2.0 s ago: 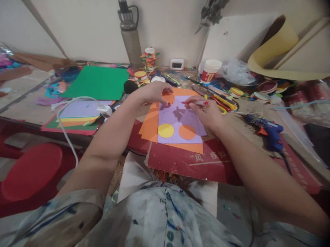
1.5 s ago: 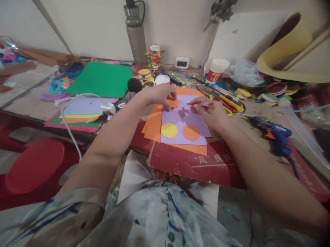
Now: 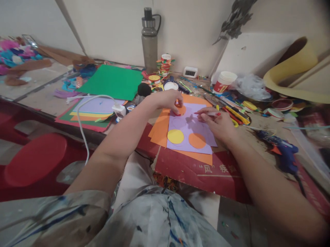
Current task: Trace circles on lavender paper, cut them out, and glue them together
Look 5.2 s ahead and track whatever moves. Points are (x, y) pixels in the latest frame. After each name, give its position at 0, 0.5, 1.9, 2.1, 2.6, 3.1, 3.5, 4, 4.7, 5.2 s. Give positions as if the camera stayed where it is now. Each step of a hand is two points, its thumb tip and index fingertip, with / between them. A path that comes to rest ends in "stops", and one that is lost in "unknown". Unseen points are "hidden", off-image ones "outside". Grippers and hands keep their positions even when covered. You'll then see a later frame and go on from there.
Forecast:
red pen: (208, 114) (199, 104) (190, 115) (190, 115) (183, 115) (196, 115) (207, 107) (199, 106) (193, 101) (187, 97)
right hand: (198, 113)/(197, 115) (194, 99)/(193, 104) (184, 114)/(181, 118) (183, 115)/(180, 117) (178, 115)/(175, 115) (189, 115)/(186, 118) (199, 105)/(197, 107) (192, 102)/(187, 103) (194, 96)/(191, 102) (187, 95)/(186, 100)

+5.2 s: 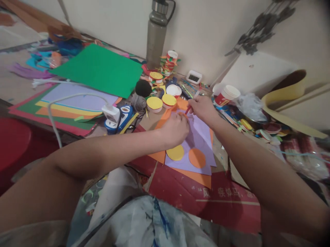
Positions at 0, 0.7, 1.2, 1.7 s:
red pen: (190, 106) (175, 103) (189, 96) (182, 102)
left hand: (182, 126)/(184, 119) (183, 131)/(187, 135) unknown
right hand: (190, 103)/(188, 109) (171, 103)/(174, 109) (184, 96)/(187, 106) (178, 100)/(181, 109)

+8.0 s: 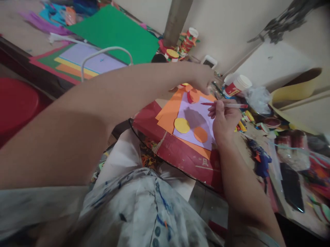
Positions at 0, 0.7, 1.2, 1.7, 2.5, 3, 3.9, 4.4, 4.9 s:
short red paper cup with orange top: (193, 97) (202, 77) (232, 82) (204, 68) (200, 70) hidden hidden (194, 88) (194, 88)
red pen: (225, 105) (262, 103) (261, 102) (262, 96) (228, 142) (228, 142) hidden hidden hidden
orange paper circle: (201, 134) (201, 134) (201, 134) (201, 134) (201, 134) (201, 134) (199, 133) (204, 134) (182, 126)
left hand: (202, 97)/(200, 92) (202, 84)/(203, 73) (231, 92)/(233, 74) (202, 52)/(213, 63) (205, 46)/(205, 64) unknown
right hand: (219, 99)/(212, 106) (247, 96)/(234, 95) (250, 89)/(234, 92) (254, 96)/(243, 97) (214, 123)/(219, 127) (213, 111)/(215, 114) (196, 136)/(193, 122) (198, 131)/(200, 126) (180, 121)/(177, 115)

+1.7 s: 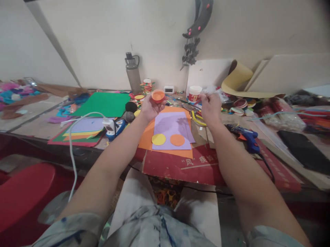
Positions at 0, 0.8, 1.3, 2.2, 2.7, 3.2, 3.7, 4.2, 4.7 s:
short red paper cup with orange top: (158, 97) (158, 99) hidden hidden (165, 110) (165, 110) (165, 110) hidden hidden
red pen: (202, 95) (207, 138) (207, 138) hidden hidden hidden hidden hidden hidden
orange paper circle: (177, 140) (177, 140) (177, 140) (178, 140) (178, 140) (162, 142) (163, 142) (161, 141) hidden
right hand: (203, 96)/(198, 100) (193, 127)/(197, 128) (186, 119)/(190, 120) (181, 145)/(173, 135) (178, 140)/(177, 135) (163, 139)/(159, 135) (163, 140)/(161, 136) (164, 141)/(163, 135) (149, 122)/(150, 120)

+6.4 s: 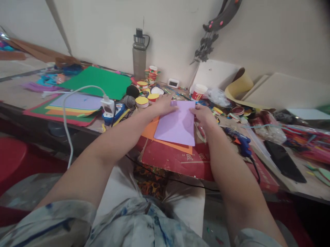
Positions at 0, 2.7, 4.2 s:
lavender paper sheet with traced circles: (177, 123) (166, 66) (180, 78)
left hand: (176, 105)/(176, 94) (160, 73)/(163, 71) (173, 91)/(175, 84)
right hand: (188, 110)/(188, 110) (208, 115)/(197, 119) (193, 96)/(194, 97)

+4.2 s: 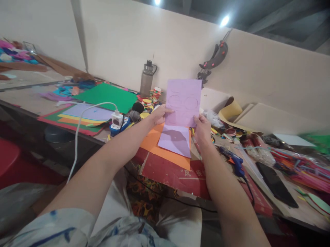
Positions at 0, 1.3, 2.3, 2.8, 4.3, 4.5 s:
lavender paper sheet with traced circles: (183, 103) (174, 94) (165, 79) (170, 86) (180, 85) (173, 85)
yellow-handled scissors: (198, 134) (198, 134) (199, 134) hidden hidden (206, 119)
left hand: (176, 110)/(177, 105) (172, 108)/(171, 96) (163, 95)/(162, 88) (168, 100)/(167, 90) (176, 103)/(175, 96) (169, 99)/(168, 95)
right hand: (192, 116)/(193, 117) (211, 123)/(208, 123) (198, 136)/(205, 131) unknown

